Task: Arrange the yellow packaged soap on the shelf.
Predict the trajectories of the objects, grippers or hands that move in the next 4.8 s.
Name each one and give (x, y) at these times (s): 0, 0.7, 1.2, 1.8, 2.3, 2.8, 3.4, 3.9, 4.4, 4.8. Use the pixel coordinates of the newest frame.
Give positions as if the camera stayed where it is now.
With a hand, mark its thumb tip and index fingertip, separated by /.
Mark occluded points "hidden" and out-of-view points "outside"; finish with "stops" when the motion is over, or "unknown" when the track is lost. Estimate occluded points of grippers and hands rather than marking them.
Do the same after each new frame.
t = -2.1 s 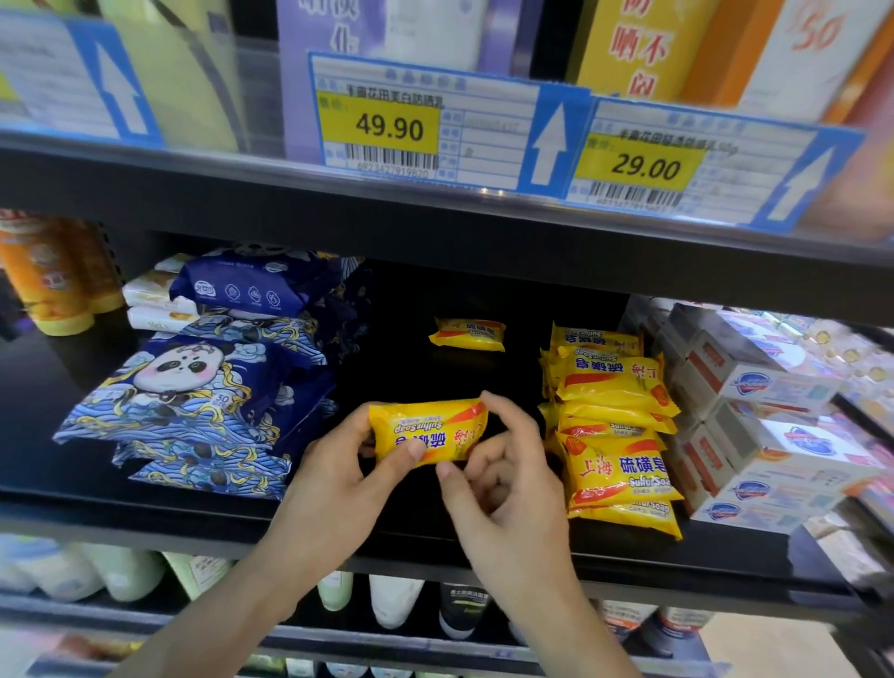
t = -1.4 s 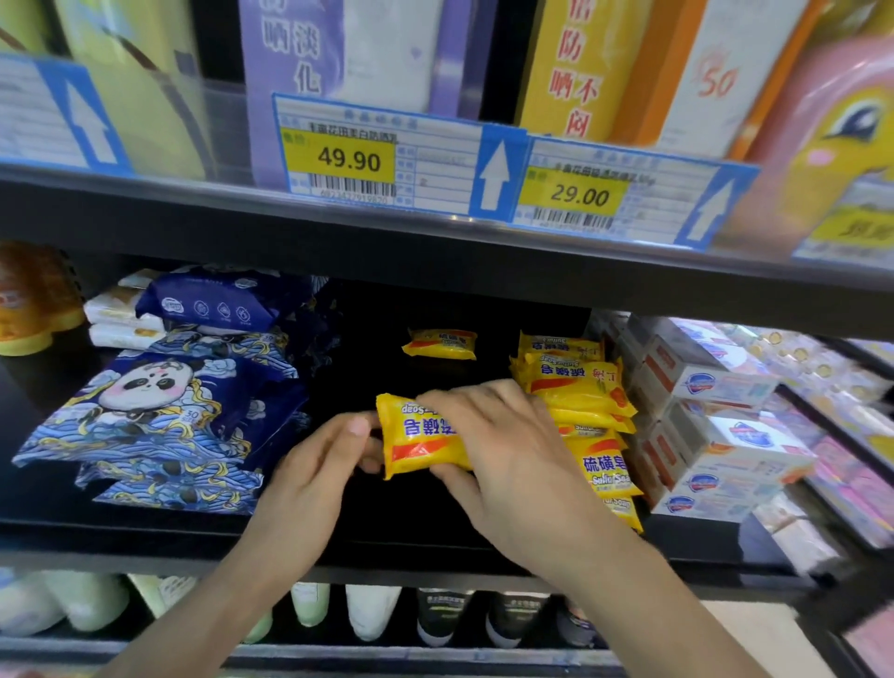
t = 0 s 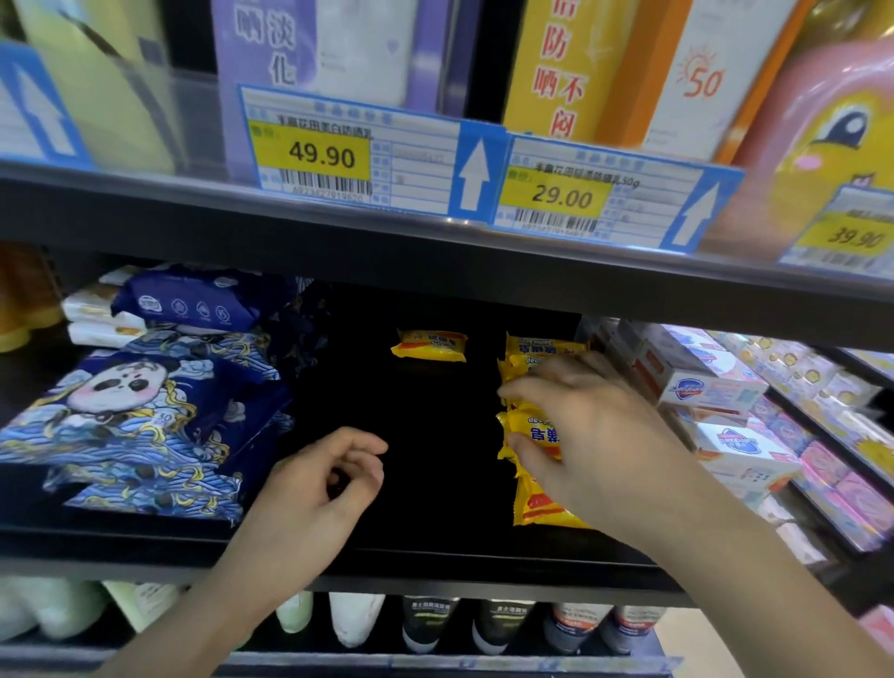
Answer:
yellow sulfur soap packet: (548, 433) (558, 440) (565, 444) stops
yellow sulfur soap packet: (429, 345) (416, 344) (386, 402) (363, 449) (395, 441) (404, 444) (403, 459) (398, 447) (405, 450) (409, 449)
left hand: (373, 473)/(390, 454) (382, 484)/(389, 455) (365, 462)/(366, 421) (343, 438)/(348, 417) (334, 431)/(352, 403) (331, 479)/(371, 405) (371, 494)/(390, 433) (370, 460)/(381, 443) (372, 456)/(385, 431) (323, 490)/(373, 396)
right hand: (508, 439)/(495, 390) (413, 364)/(424, 329) (408, 424)/(403, 360) (369, 495)/(406, 396) (432, 440)/(431, 408) (442, 439)/(439, 415) (443, 431)/(443, 406) (409, 464)/(422, 416) (426, 442)/(418, 427) (431, 438)/(439, 414)

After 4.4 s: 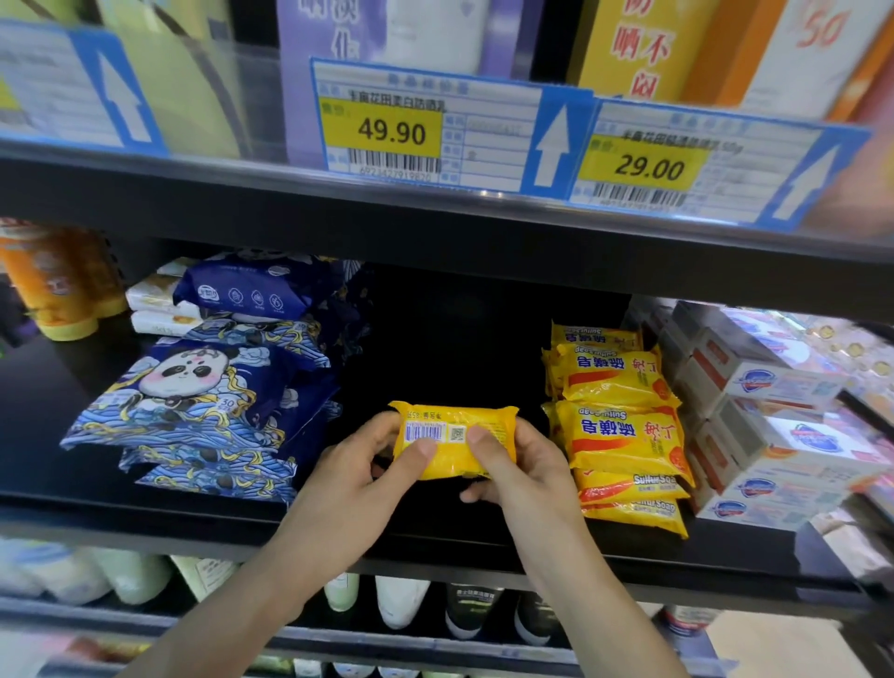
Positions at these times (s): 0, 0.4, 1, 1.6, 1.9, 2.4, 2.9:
yellow sulfur soap packet: (454, 439) (456, 438) (449, 452) (436, 432) (433, 428) (412, 410) (442, 342)
left hand: (423, 444)/(433, 419) (372, 476)/(422, 384) (415, 476)/(439, 425) (424, 451)/(424, 420) (416, 438)/(419, 423) (407, 412)/(417, 412) (435, 480)/(448, 442)
right hand: (475, 431)/(466, 416) (479, 428)/(486, 403) (474, 421)/(489, 397) (473, 425)/(504, 383) (461, 460)/(484, 404) (415, 440)/(397, 374) (454, 354)/(439, 317)

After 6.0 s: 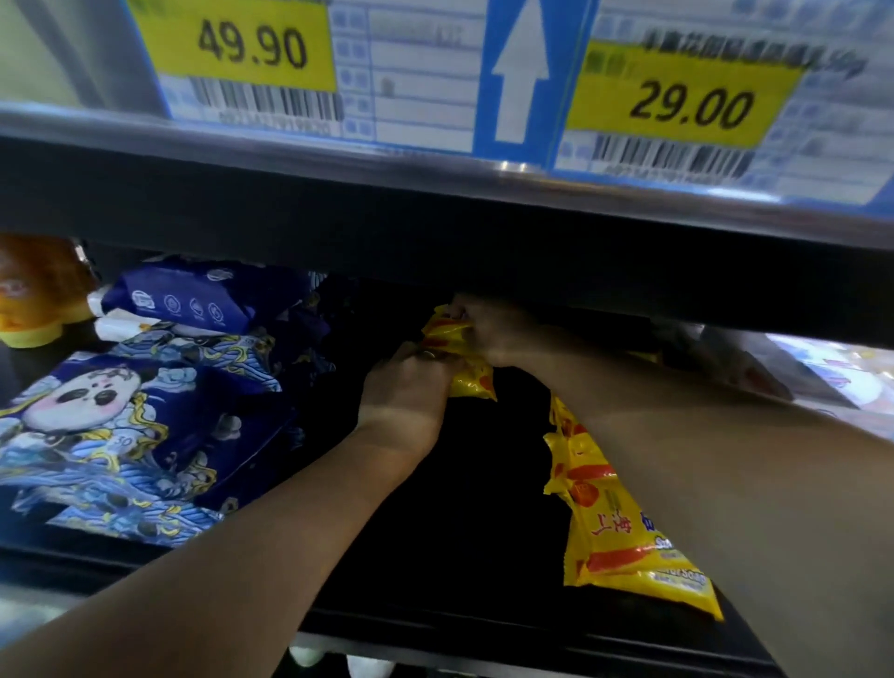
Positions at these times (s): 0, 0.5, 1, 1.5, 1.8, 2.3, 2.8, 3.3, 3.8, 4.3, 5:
yellow sulfur soap packet: (629, 534) (629, 534) (666, 543) (597, 510) (458, 453) (461, 411) stops
yellow sulfur soap packet: (628, 425) (628, 425) (628, 425) (628, 425) (628, 425) (628, 425) (628, 425) (628, 425) (622, 421) (616, 374) (495, 362)
yellow sulfur soap packet: hidden hidden (597, 371) (583, 333) (482, 343) (447, 348) (462, 358) stops
yellow sulfur soap packet: hidden hidden hidden (630, 471) (630, 471) (630, 471) (630, 471) (630, 471) (632, 472) (627, 459) (471, 451)
left hand: (455, 393)/(466, 370) (494, 395)/(504, 357) (651, 588)/(678, 508) (547, 550)/(591, 502) (444, 445)/(476, 413) (450, 413)/(479, 381) (449, 427)/(470, 372) (628, 497)/(645, 450) (616, 494)/(629, 466) (617, 475)/(630, 422) (422, 483)/(453, 434)
right hand: (460, 343)/(462, 346) (522, 338)/(523, 347) (603, 381)/(566, 342) (580, 337)/(550, 303) (497, 344)/(464, 321) (453, 358)/(430, 334) (492, 339)/(473, 331) (598, 385)/(563, 361) (632, 460)/(573, 391) (627, 409)/(593, 345) (513, 390)/(478, 335)

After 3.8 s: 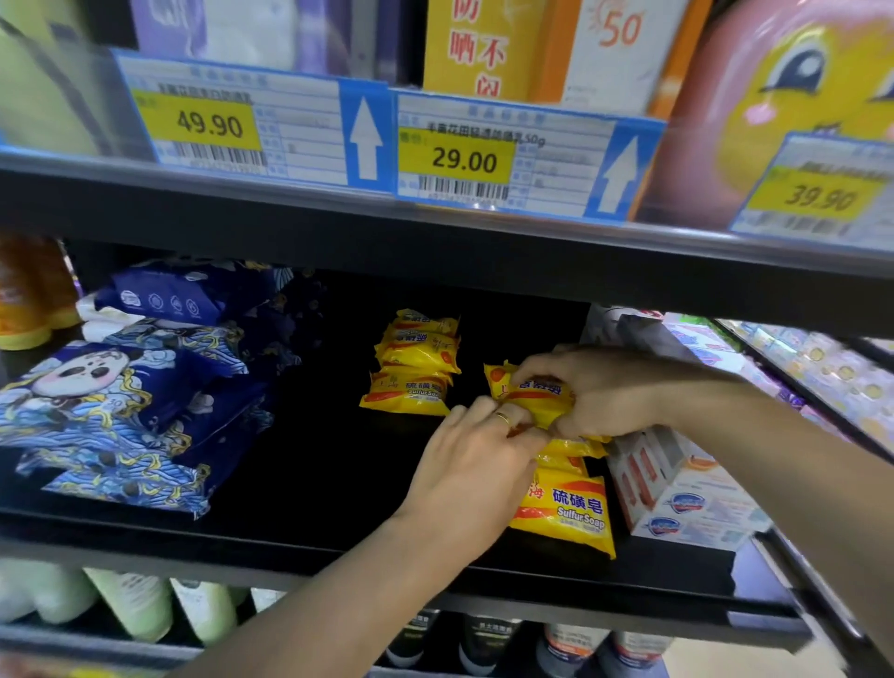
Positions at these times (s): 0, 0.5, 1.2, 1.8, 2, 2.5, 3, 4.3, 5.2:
yellow sulfur soap packet: (559, 506) (559, 506) (559, 506) (559, 506) (559, 506) (559, 506) (563, 513) (398, 423) (395, 429)
yellow sulfur soap packet: (542, 397) (537, 359) (441, 352) (409, 373) stops
yellow sulfur soap packet: (556, 443) (554, 433) (420, 430) (409, 434) (404, 430) (393, 432) (393, 432) hidden hidden
yellow sulfur soap packet: hidden hidden hidden hidden hidden (527, 393) (521, 393) (414, 321) (425, 317)
yellow sulfur soap packet: hidden hidden (532, 445) (532, 445) (532, 445) (532, 445) (532, 445) (532, 445) (553, 461)
left hand: (534, 456)/(547, 434) (537, 443)/(549, 398) (374, 455)/(400, 411) (387, 436)/(403, 403) (401, 445)/(411, 411) (542, 454)/(558, 418) (553, 508)/(565, 468) (408, 429)/(424, 385) (531, 481)/(564, 438)
right hand: (550, 430)/(505, 375) (548, 388)/(520, 335) (454, 375)/(424, 329) (414, 391)/(392, 347) (451, 375)/(428, 325) (529, 414)/(509, 364) (530, 399)/(509, 361) (426, 311)/(429, 321) (546, 411)/(521, 381)

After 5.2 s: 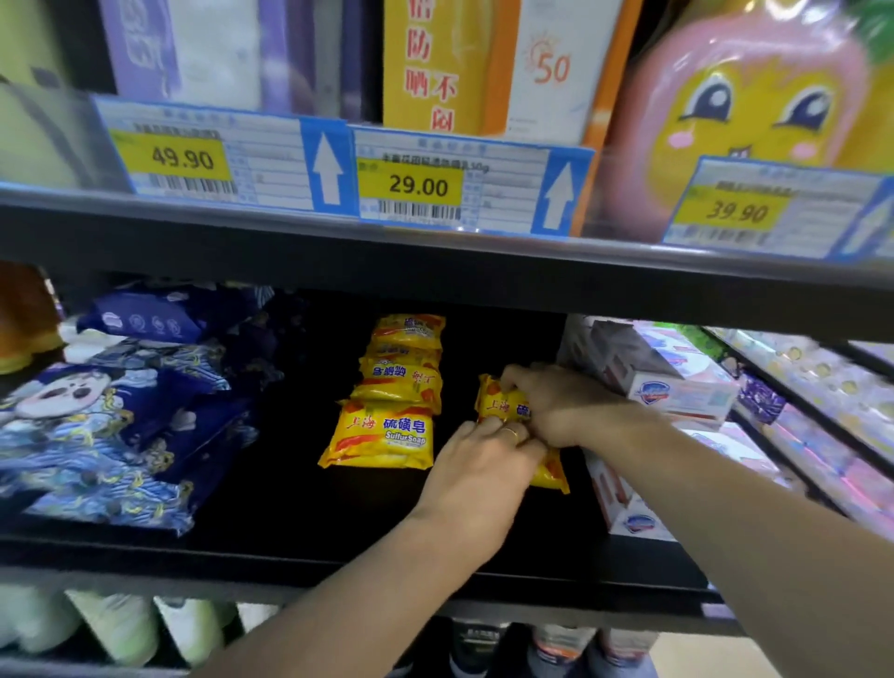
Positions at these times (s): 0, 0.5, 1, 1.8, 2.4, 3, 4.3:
yellow sulfur soap packet: (380, 436) (380, 436) (380, 436) (380, 436) (380, 436) (375, 476) (382, 494)
yellow sulfur soap packet: (534, 464) (503, 438) (401, 383) (398, 391) (389, 409) (389, 409) (471, 450)
yellow sulfur soap packet: (506, 401) (492, 355) (407, 332) (409, 341) (408, 350) stops
yellow sulfur soap packet: hidden (509, 400) (509, 400) (509, 400) (497, 402) (481, 378) (396, 393)
left hand: (512, 484)/(543, 441) (478, 450)/(514, 417) (376, 403)/(413, 374) (384, 411)/(408, 366) (331, 515)/(349, 491) (374, 523)/(386, 456) (385, 521)/(379, 465)
right hand: (526, 415)/(501, 388) (501, 371)/(493, 338) (416, 331)/(420, 330) (411, 339)/(414, 325) (515, 420)/(486, 387) (486, 387)/(474, 357) (487, 479)/(471, 416)

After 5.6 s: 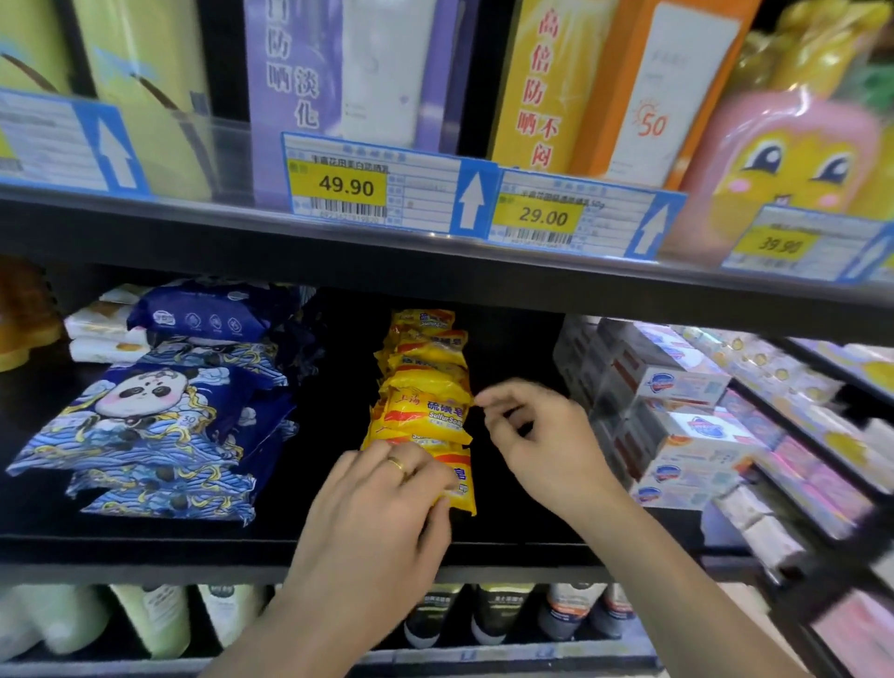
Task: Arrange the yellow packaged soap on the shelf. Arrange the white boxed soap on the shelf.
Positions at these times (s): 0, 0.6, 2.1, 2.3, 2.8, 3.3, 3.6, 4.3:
white Safeguard soap box: (694, 435) (694, 435) (685, 488) (689, 497) (682, 520) (663, 523) stops
left hand: (442, 502)/(451, 495) (589, 517)/(596, 497) (680, 486)/(642, 465) (686, 509)/(663, 472) (672, 555)/(655, 488) (628, 475)/(614, 491) (664, 521)/(629, 516) (650, 564)/(633, 506)
right hand: (490, 425)/(473, 408) (682, 510)/(667, 499) (747, 520)/(771, 452) (790, 502)/(767, 471) (724, 525)/(671, 510) (723, 582)/(694, 493) (703, 594)/(696, 510) (696, 506)/(711, 547)

